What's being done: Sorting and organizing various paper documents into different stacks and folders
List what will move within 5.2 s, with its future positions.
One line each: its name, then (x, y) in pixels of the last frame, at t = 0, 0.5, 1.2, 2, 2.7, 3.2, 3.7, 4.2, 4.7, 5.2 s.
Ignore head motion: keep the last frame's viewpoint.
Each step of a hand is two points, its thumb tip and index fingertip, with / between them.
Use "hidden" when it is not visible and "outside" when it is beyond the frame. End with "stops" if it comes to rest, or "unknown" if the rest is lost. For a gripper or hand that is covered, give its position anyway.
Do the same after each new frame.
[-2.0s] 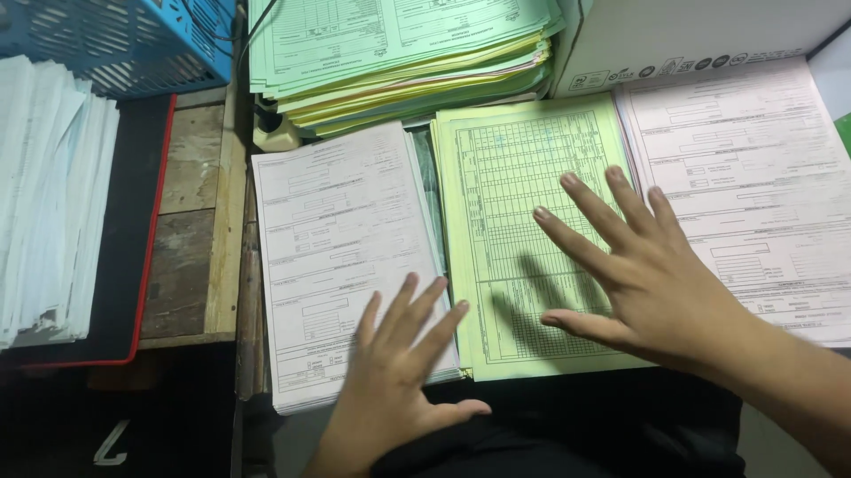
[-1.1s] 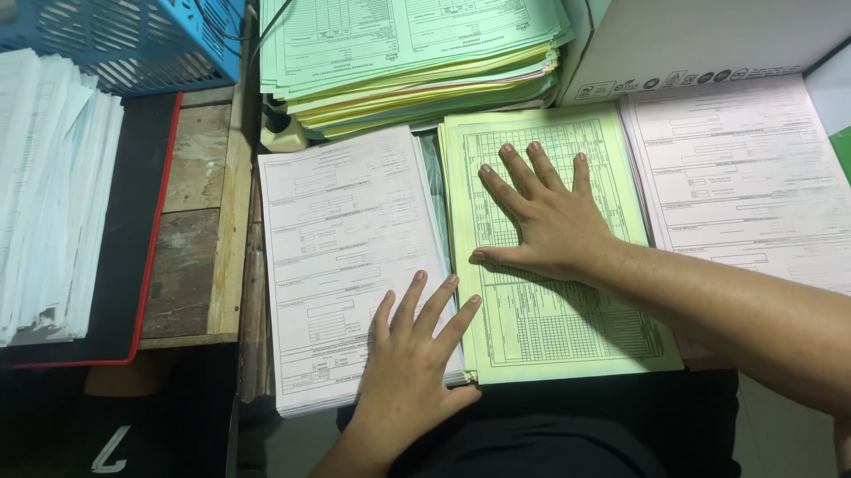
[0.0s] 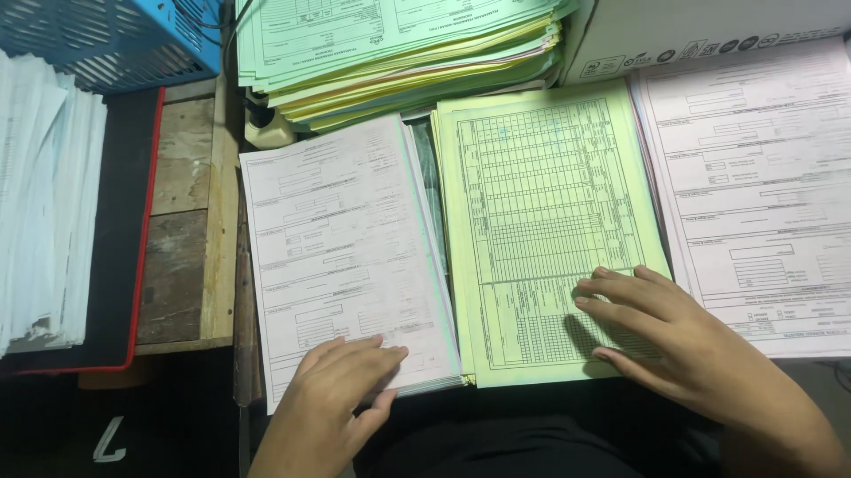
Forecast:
pale pink printed form: (346, 259) (338, 256) (381, 259) (638, 256) (482, 203) (482, 203) (486, 215) (544, 313) (730, 334) (740, 304)
left hand: (388, 392)/(402, 360) (370, 381)/(379, 364) (468, 403)/(447, 383) (502, 371)/(519, 350) (410, 314)/(393, 264) (397, 303)/(389, 280) (408, 316)/(397, 296) (544, 460)/(561, 452) (449, 404)/(442, 358) (466, 359)/(456, 334)
right hand: (601, 360)/(573, 306) (629, 362)/(597, 321) (506, 463)/(484, 336) outside/(798, 234) (619, 340)/(615, 320) (594, 356)/(591, 337) (592, 359)/(587, 339) (694, 405)/(621, 350) outside unknown

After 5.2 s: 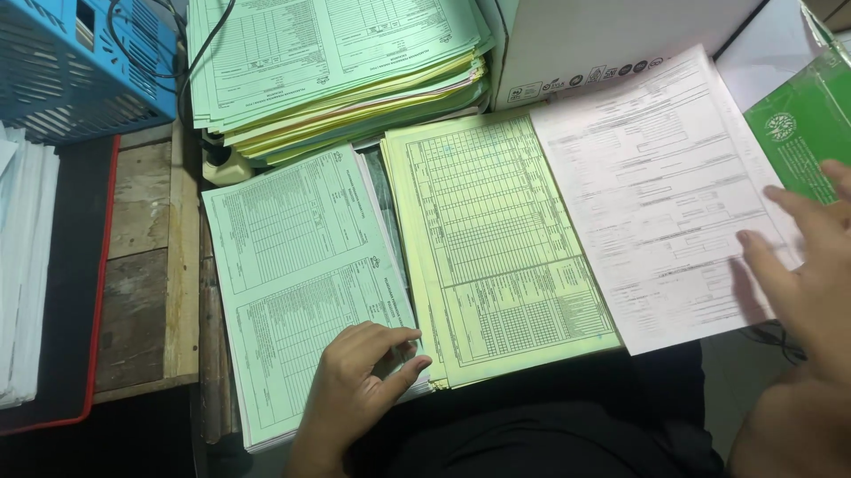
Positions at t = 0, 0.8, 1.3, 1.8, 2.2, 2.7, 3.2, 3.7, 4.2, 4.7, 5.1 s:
pale pink printed form: (667, 285) (660, 199) stops
green printed form: (308, 285) (308, 285) (302, 274) (379, 337) (336, 50) (367, 45) (333, 22) stops
left hand: (429, 361)/(419, 340) (407, 416)/(402, 363) (369, 399)/(376, 376) outside (302, 389)/(318, 334) (336, 362)/(339, 324) (332, 359)/(339, 323) (350, 352)/(339, 323) (376, 401)/(349, 328) (337, 413)/(339, 405) (345, 381)/(337, 367)

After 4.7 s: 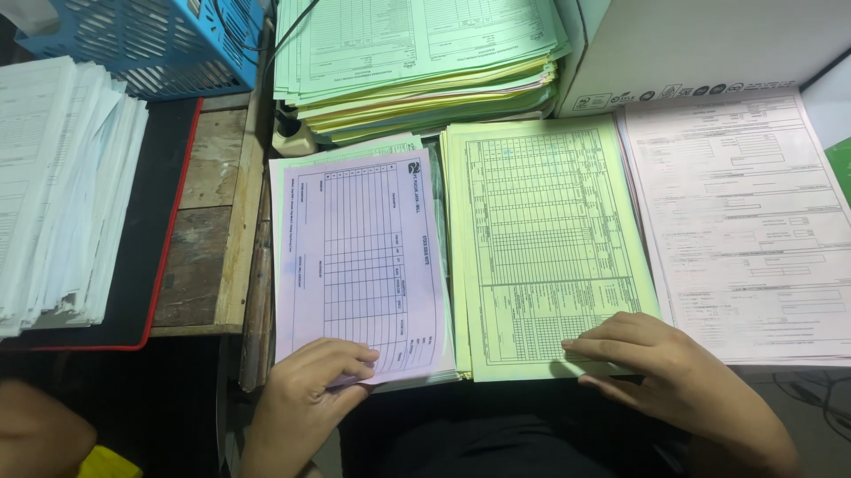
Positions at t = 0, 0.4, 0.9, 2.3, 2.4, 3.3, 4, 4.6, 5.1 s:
purple printed form: (362, 268) (367, 244) (510, 302) (763, 226) (756, 222) stops
green printed form: (379, 146) (379, 146) (379, 146) (362, 255) (364, 254) (509, 286) (458, 66) outside (418, 42)
left hand: (367, 382)/(371, 375) (383, 352)/(379, 337) (528, 446)/(520, 423) (409, 371)/(413, 342) (405, 364)/(411, 339) (394, 439)/(384, 389) (419, 347)/(414, 309) (422, 343)/(417, 316) (421, 345)/(416, 318)
right hand: (585, 381)/(563, 350) (592, 374)/(574, 335) (624, 360)/(588, 344) (732, 281)/(714, 261) (722, 287)/(710, 262) (589, 328)/(551, 308) (487, 110)/(477, 89) (451, 57)/(447, 59) (433, 98)/(421, 92)

